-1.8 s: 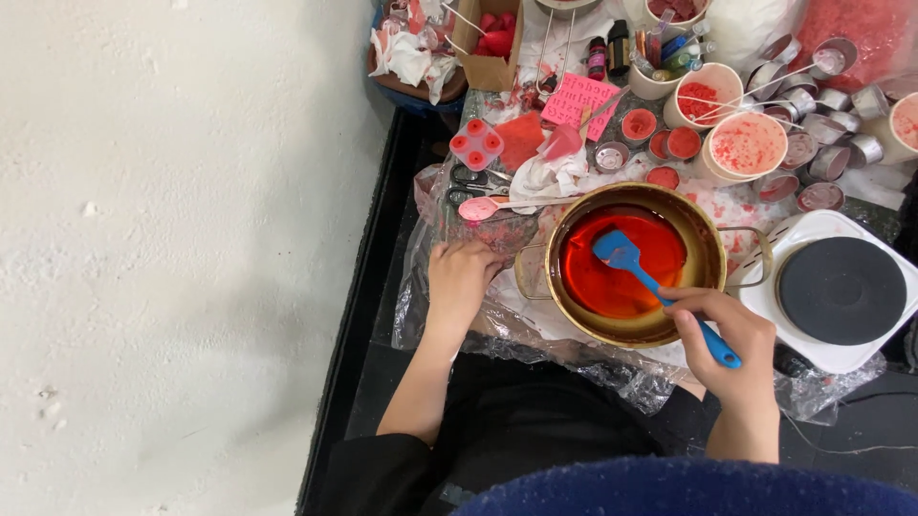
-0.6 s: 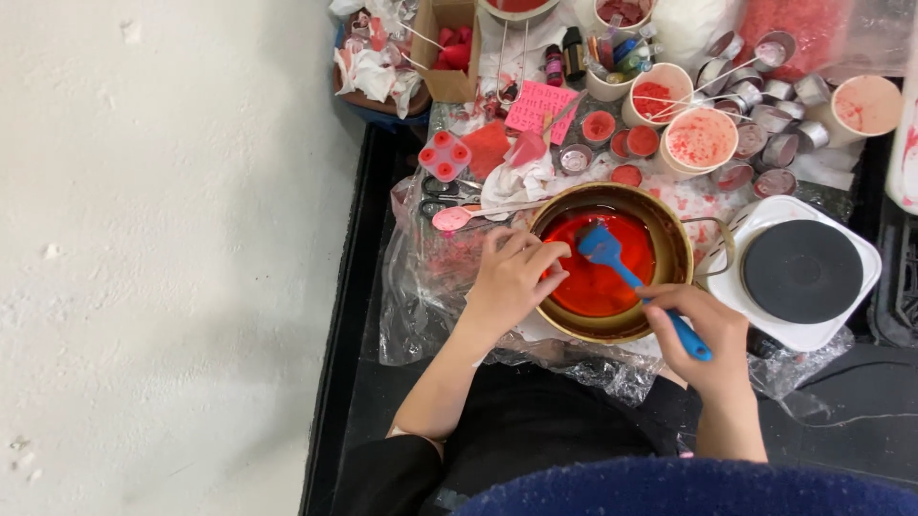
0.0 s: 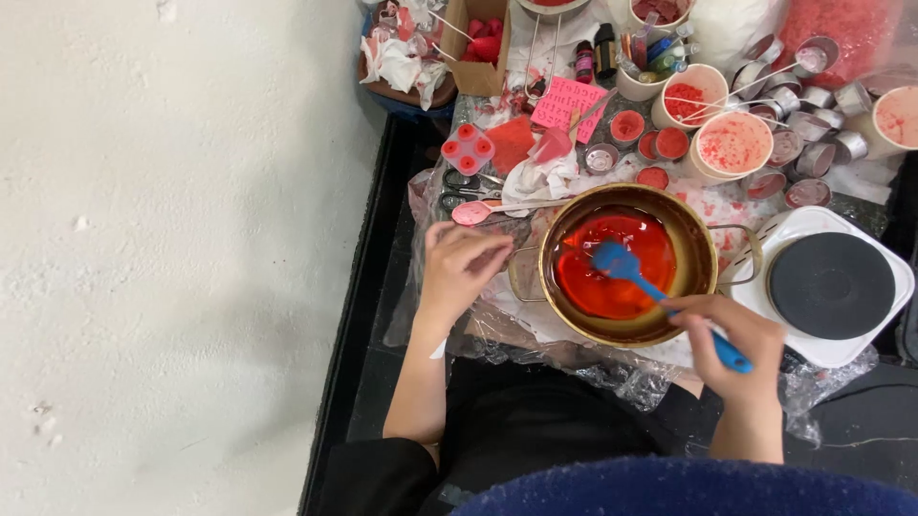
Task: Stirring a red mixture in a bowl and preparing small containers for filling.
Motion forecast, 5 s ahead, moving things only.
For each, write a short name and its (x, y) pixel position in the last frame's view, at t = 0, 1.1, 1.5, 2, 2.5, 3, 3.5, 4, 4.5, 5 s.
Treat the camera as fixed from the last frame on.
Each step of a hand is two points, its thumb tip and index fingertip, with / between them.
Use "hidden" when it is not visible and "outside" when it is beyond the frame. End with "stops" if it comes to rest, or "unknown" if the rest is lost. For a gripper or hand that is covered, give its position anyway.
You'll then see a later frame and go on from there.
blue silicone spatula: (657, 295) (619, 295) stops
left hand: (509, 251)/(508, 240) (486, 256)/(477, 248) (483, 257)/(477, 253) (474, 260)/(469, 253) (478, 255)/(473, 253) (484, 261)/(482, 253) (481, 264)/(480, 262) (479, 266)/(478, 264) (484, 267)/(485, 261) (487, 263)/(486, 258)
right hand: (687, 311)/(678, 308) (620, 381)/(626, 326) (632, 358)/(641, 309) (634, 351)/(643, 310) stops

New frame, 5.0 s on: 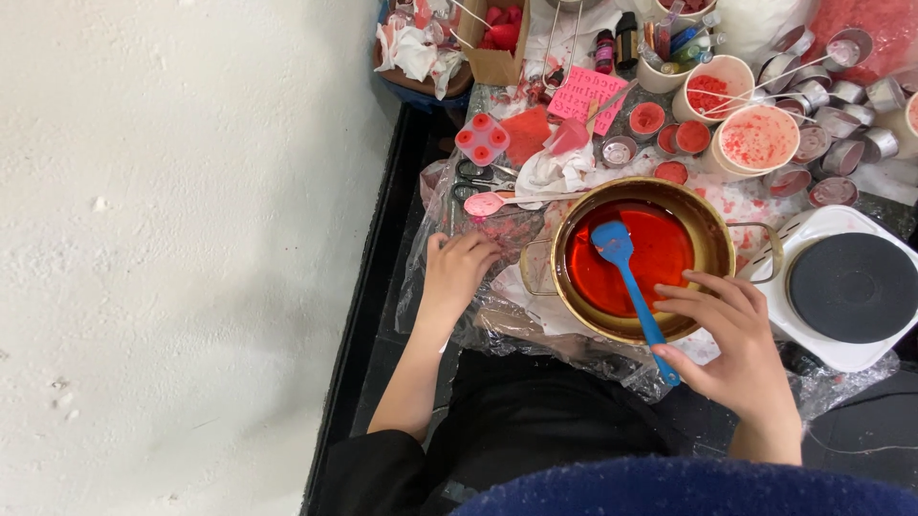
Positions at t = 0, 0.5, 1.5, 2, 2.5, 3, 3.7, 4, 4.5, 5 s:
blue silicone spatula: (634, 290) (634, 290) (634, 290) (634, 290) (660, 282) (655, 302) (663, 311) (661, 309) (666, 311) (678, 304)
left hand: (496, 257)/(495, 252) (488, 260)/(484, 251) (632, 277)/(613, 272) (573, 249)/(570, 241) (467, 237)/(473, 228) (479, 263)/(469, 237) (459, 248)/(454, 244) (457, 245)/(453, 244) (462, 227)/(458, 226) (566, 262)/(582, 243)
right hand: (652, 349)/(661, 305) (653, 347)/(663, 306) (694, 335)/(659, 312) (668, 352)/(638, 323) (667, 330)/(670, 329) (689, 338)/(681, 345) (711, 336)/(697, 348) (711, 336)/(695, 348) (711, 337)/(697, 349) (729, 332)/(706, 346)

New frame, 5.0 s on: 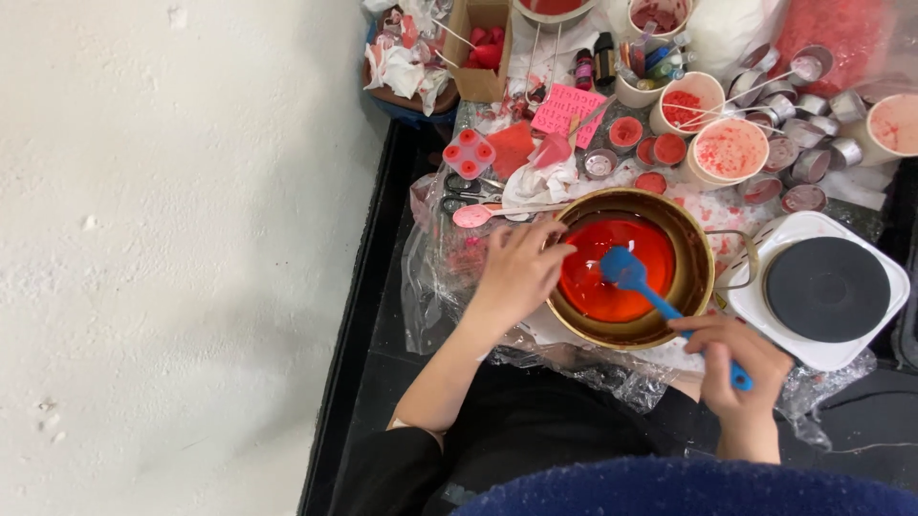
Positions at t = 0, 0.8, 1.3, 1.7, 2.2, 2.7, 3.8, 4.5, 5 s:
blue silicone spatula: (664, 307) (646, 292) (657, 307) (658, 310) (650, 313) (665, 304) (669, 322) (718, 307) (713, 305)
left hand: (555, 269)/(571, 249) (512, 264)/(493, 269) (530, 321)/(498, 275) (535, 308)/(509, 257) (536, 309)/(510, 259) (536, 307)/(512, 255) (529, 299)/(507, 260) (522, 282)/(520, 247) (525, 285)/(525, 253)
right hand: (714, 333)/(694, 348) (682, 317)/(671, 324) (699, 321)/(680, 339) (703, 323)/(684, 341) (686, 334)/(676, 344) (702, 316)/(686, 321) (698, 343)/(688, 348) (715, 326)/(733, 328) (724, 321)/(738, 321)

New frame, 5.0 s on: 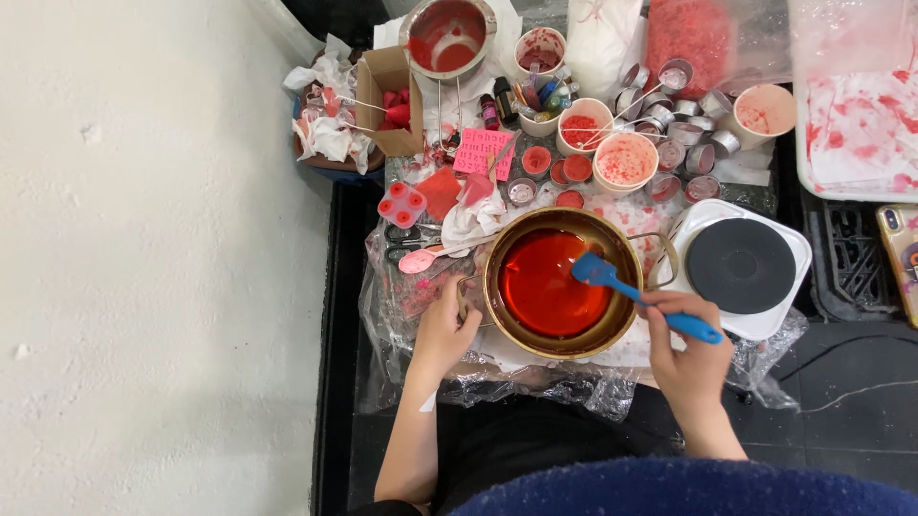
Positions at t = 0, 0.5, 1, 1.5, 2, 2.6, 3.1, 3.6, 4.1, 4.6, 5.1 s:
blue silicone spatula: (638, 295) (653, 284) (635, 282) (638, 307) (578, 319) (612, 328) (586, 349) (603, 337) (586, 341) (593, 351) (581, 333)
gold two-handled pot: (564, 282) (563, 285) (567, 281) (567, 283) (569, 288) (566, 290) (567, 293) (565, 295) (564, 295) (550, 303) (561, 300)
left hand: (476, 312)/(470, 281) (477, 303)/(478, 271) (472, 295)/(477, 268) (472, 293)/(474, 267) (480, 301)/(480, 276) (478, 302)/(482, 272) (478, 303)/(483, 274) (478, 305)/(481, 276) (472, 308)/(481, 278) (457, 304)/(471, 279) (469, 308)/(477, 278)
right hand: (653, 308)/(664, 304) (656, 316)/(661, 298) (635, 298)/(641, 281) (636, 320)/(648, 305) (584, 344)/(600, 336) (619, 347)/(636, 354) (590, 369)/(609, 374) (612, 347)/(626, 358) (592, 364)/(611, 360) (600, 359)/(604, 361) (589, 351)/(602, 350)

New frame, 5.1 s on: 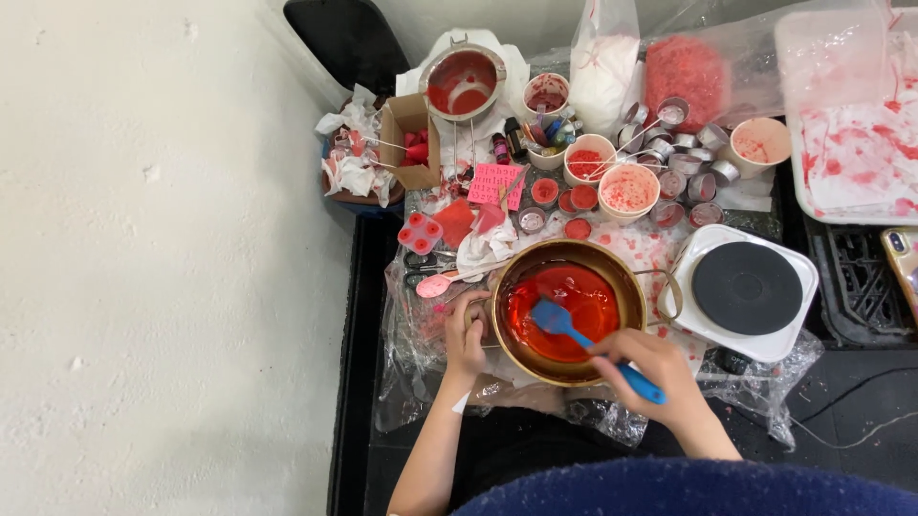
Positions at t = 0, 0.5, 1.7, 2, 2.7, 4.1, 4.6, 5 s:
blue silicone spatula: (588, 344) (589, 365) (610, 358) (606, 350) (603, 356) (646, 304) (591, 259) (567, 280)
left hand: (478, 322)/(486, 293) (477, 316)/(485, 292) (477, 315)/(483, 291) (476, 316)/(483, 292) (478, 315)/(485, 291) (485, 333)/(485, 290) stops
right hand: (596, 361)/(608, 361) (596, 381)/(597, 376) (625, 354)/(616, 361) (622, 348)/(616, 352) (613, 345)/(607, 356) (655, 319)/(677, 310) (608, 268)/(613, 255) (582, 290)/(588, 278)

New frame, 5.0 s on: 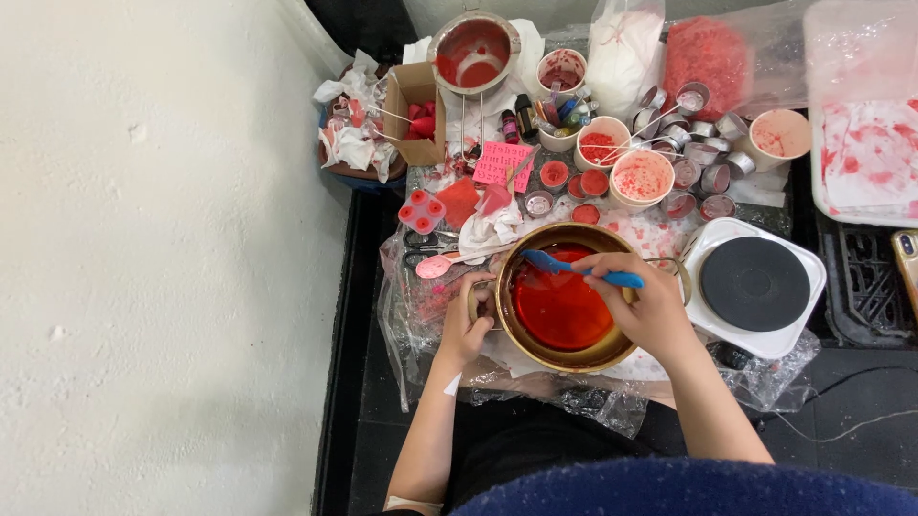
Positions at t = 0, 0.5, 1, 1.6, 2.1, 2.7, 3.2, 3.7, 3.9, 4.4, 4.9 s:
blue silicone spatula: (577, 269) (564, 281) (567, 279) (559, 308) (555, 307) (584, 301) (577, 323) (629, 323) (608, 315) (645, 305) (649, 311)
left hand: (487, 321)/(490, 277) (486, 318)/(490, 275) (486, 318)/(488, 274) (485, 315)/(487, 272) (486, 315)/(488, 271) (486, 314)/(488, 270) (486, 313)/(487, 270) (488, 313)/(488, 269) (491, 311)/(488, 270) (501, 308)/(489, 271) (488, 316)/(489, 270)
right hand: (591, 281)/(599, 268) (587, 287)/(590, 279) (588, 286)/(590, 280) (583, 330)/(581, 326) (569, 337)/(571, 331) (609, 323)/(609, 315) (603, 332)/(596, 340) (677, 318)/(655, 338) (638, 322)/(619, 326) (641, 328)/(657, 319) (662, 331)/(670, 350)

